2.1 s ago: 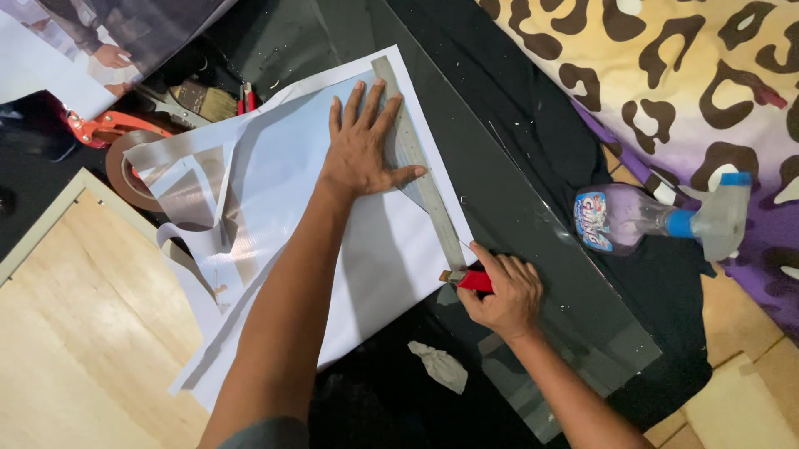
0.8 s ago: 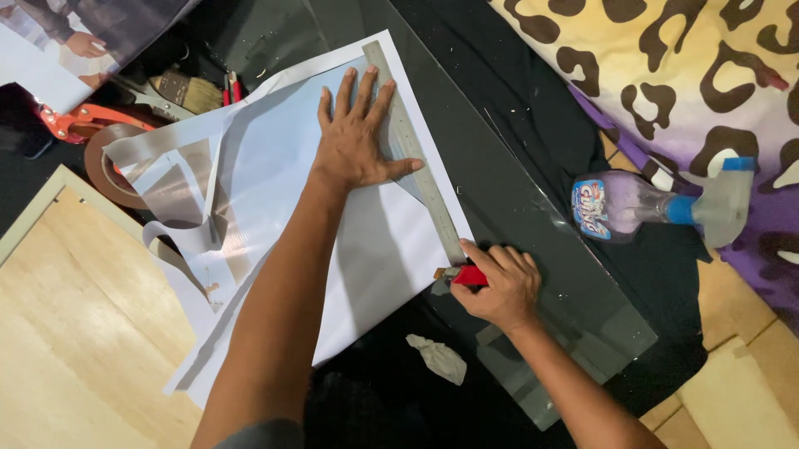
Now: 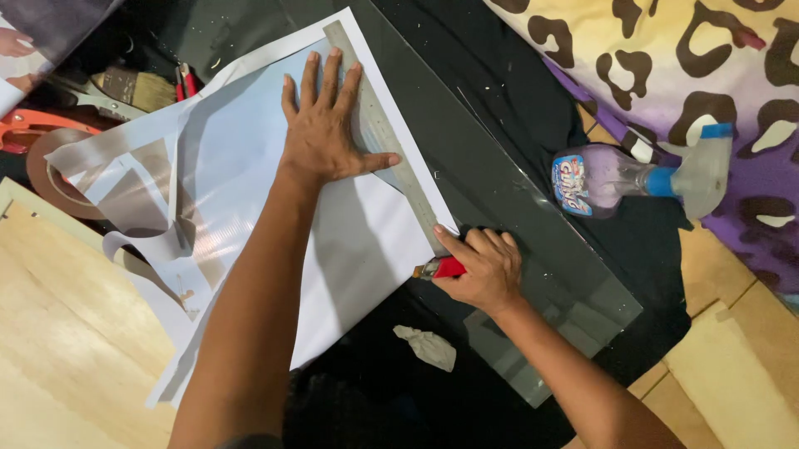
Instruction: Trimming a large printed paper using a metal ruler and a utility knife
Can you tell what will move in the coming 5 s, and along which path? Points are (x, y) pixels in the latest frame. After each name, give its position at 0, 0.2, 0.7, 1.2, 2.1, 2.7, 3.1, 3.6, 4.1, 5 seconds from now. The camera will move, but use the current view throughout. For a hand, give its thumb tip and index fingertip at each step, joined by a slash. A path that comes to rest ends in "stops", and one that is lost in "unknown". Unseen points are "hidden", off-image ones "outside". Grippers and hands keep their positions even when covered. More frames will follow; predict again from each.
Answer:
red utility knife: (453, 267) (453, 268) (452, 266) (453, 267) (453, 266) (453, 266) (452, 266) (452, 267) (455, 266) (387, 72)
left hand: (400, 164)/(356, 65) (398, 165)/(356, 66) (400, 165)/(355, 66) (402, 164)/(356, 67) (400, 167)/(355, 67) (398, 166)/(354, 67) (399, 166)/(355, 67) (398, 167)/(353, 65) (400, 167)/(345, 62) (384, 148)/(343, 54)
right hand: (420, 264)/(439, 225) (422, 266)/(439, 225) (422, 264)/(439, 224) (436, 260)/(439, 224) (433, 260)/(440, 224) (429, 261)/(440, 223) (433, 260)/(439, 224) (427, 260)/(439, 223) (437, 260)/(441, 223) (386, 87)/(382, 46)

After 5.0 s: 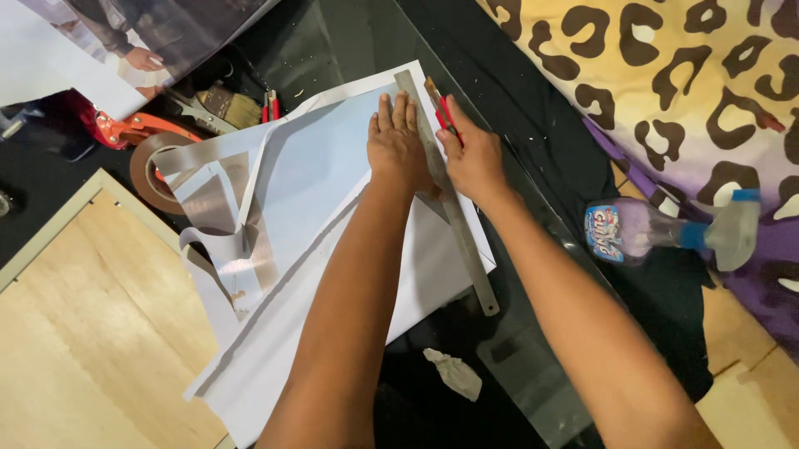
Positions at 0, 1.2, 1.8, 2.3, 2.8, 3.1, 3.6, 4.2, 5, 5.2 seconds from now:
red utility knife: (447, 121) (423, 107) (408, 115) (398, 133) (404, 172) (417, 193) (431, 220) (435, 239) (469, 256) (528, 285)
left hand: (431, 186)/(408, 100) (440, 199)/(409, 107) (436, 196)/(411, 113) (438, 192)/(410, 107) (436, 199)/(408, 107) (436, 205)/(406, 107) (430, 201)/(414, 117) (430, 204)/(408, 118) (431, 206)/(403, 107) (432, 204)/(405, 105)
right hand: (444, 133)/(447, 99) (431, 128)/(431, 92) (429, 132)/(426, 98) (443, 156)/(435, 122) (458, 199)/(450, 163) (467, 226)/(459, 192) (478, 255)/(471, 220) (483, 274)/(476, 238) (502, 290)/(503, 256) (544, 299)/(565, 272)

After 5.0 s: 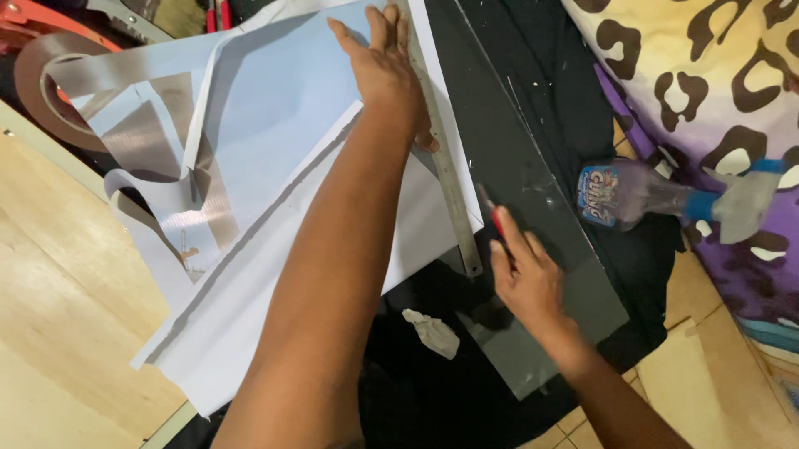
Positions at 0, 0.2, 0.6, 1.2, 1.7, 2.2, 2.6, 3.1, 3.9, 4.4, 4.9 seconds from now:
metal ruler: (439, 140) (439, 139) (540, 145) (593, 159) (747, 367) (747, 367) (747, 367) (747, 367) (747, 367) (723, 317) (644, 259)
red utility knife: (499, 224) (553, 255) outside outside stops
large printed paper: (296, 166) (297, 163) (377, 166) (429, 193) (396, 186) (433, 188) (579, 147) (395, 135) (405, 133) (416, 154) (412, 195)
left hand: (423, 150)/(397, 23) (425, 147)/(399, 20) (433, 236)/(419, 155) (316, 294)/(258, 255) (280, 214)/(224, 194) (340, 309)/(336, 291) outside (315, 282)/(305, 271) (338, 238)/(297, 220) (339, 280)/(266, 239) (474, 387)/(453, 379)
right hand: (497, 246)/(502, 211) (537, 255)/(562, 228) (600, 272)/(643, 258) (563, 238)/(565, 242) (496, 272)/(497, 263) (380, 201)/(388, 200) (653, 141)/(634, 130) (497, 158)/(508, 140) (517, 170)/(534, 132) (545, 199)/(563, 174) (545, 228)/(564, 209)

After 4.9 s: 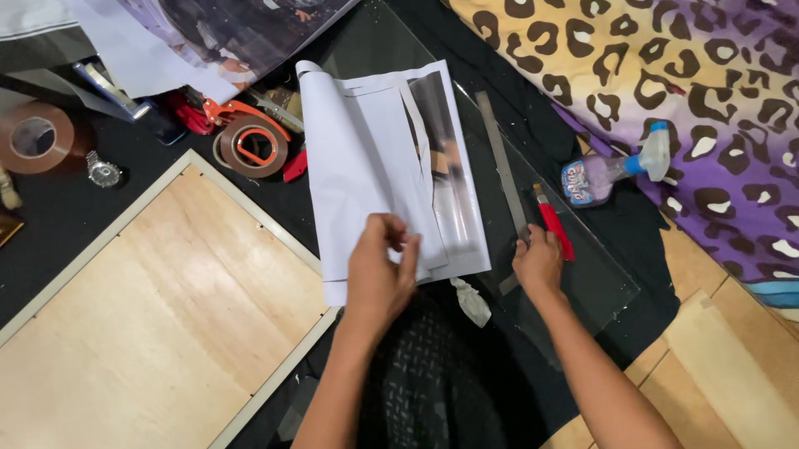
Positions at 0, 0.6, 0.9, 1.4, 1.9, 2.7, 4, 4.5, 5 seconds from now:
metal ruler: (506, 178) (501, 171) (463, 188) (468, 179) (492, 142) (462, 122) (466, 119) (467, 116) (460, 108)
red utility knife: (553, 223) (553, 223) (553, 223) (561, 241) (537, 227) (517, 203) (508, 202) (504, 198) (496, 202)
left hand: (417, 241)/(403, 232) (547, 266)/(542, 255) (526, 253)/(525, 245) (523, 270)/(515, 261) (458, 216)/(454, 189) (462, 202)/(450, 154) (424, 159)/(412, 145) (442, 170)/(427, 131) (451, 159)/(436, 114)
right hand: (520, 243)/(531, 228) (479, 249)/(491, 232) (502, 237)/(519, 221) (554, 244)/(558, 236) (501, 247)/(522, 236) (490, 249)/(512, 245) (487, 263)/(484, 244) (482, 264)/(481, 243) (479, 271)/(479, 240)

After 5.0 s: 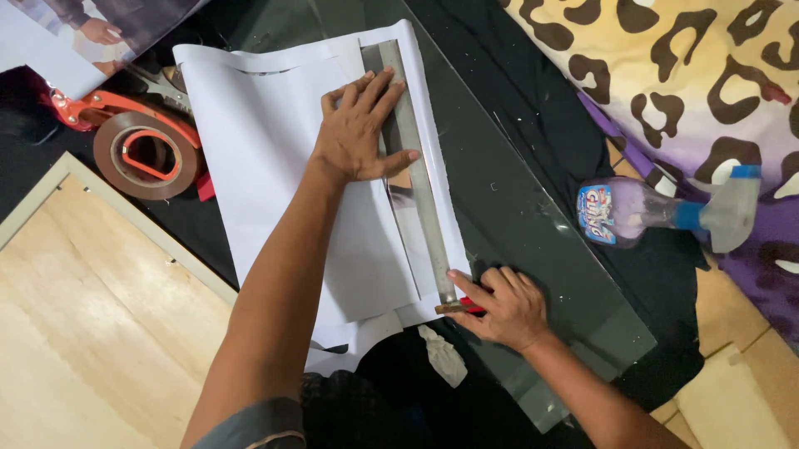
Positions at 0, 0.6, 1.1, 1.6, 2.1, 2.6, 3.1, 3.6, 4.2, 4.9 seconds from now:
red utility knife: (473, 307) (473, 311) (471, 310) (474, 310) (472, 316) (470, 318) stops
large printed paper: (331, 187) (328, 187) (326, 187) (324, 188) (321, 192) (318, 192) (316, 195) (317, 194) stops
left hand: (421, 157)/(403, 81) (418, 154)/(400, 72) (418, 155)/(400, 71) (421, 156)/(400, 74) (421, 154)/(397, 76) (422, 152)/(391, 99) (418, 152)/(390, 96) (420, 155)/(392, 96) (421, 161)/(397, 75) (422, 158)/(398, 74)
right hand: (451, 307)/(453, 271) (453, 312)/(454, 275) (452, 309)/(453, 273) (453, 309)/(453, 274) (457, 315)/(456, 293) (454, 321)/(451, 294) stops

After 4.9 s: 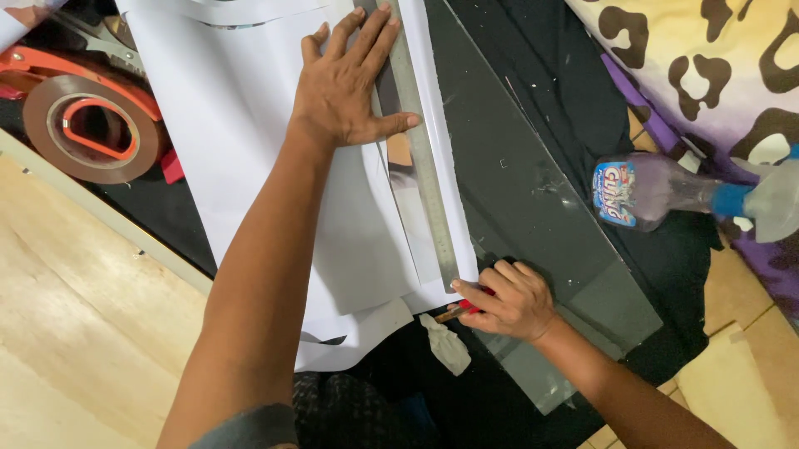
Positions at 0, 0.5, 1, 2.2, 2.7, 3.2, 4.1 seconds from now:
red utility knife: (474, 303) (473, 304) (473, 305) (508, 228) (423, 21) (414, 14) (405, 7)
left hand: (424, 123)/(397, 19) (423, 131)/(397, 20) (415, 152)/(392, 18) (411, 140)/(384, 6) (407, 130)/(383, 0) (409, 134)/(385, 2) (405, 128)/(389, 1)
right hand: (459, 303)/(455, 279) (458, 303)/(456, 278) (461, 298)/(455, 278) (515, 230)/(506, 218) (421, 45)/outside (411, 37)/outside (410, 42)/outside

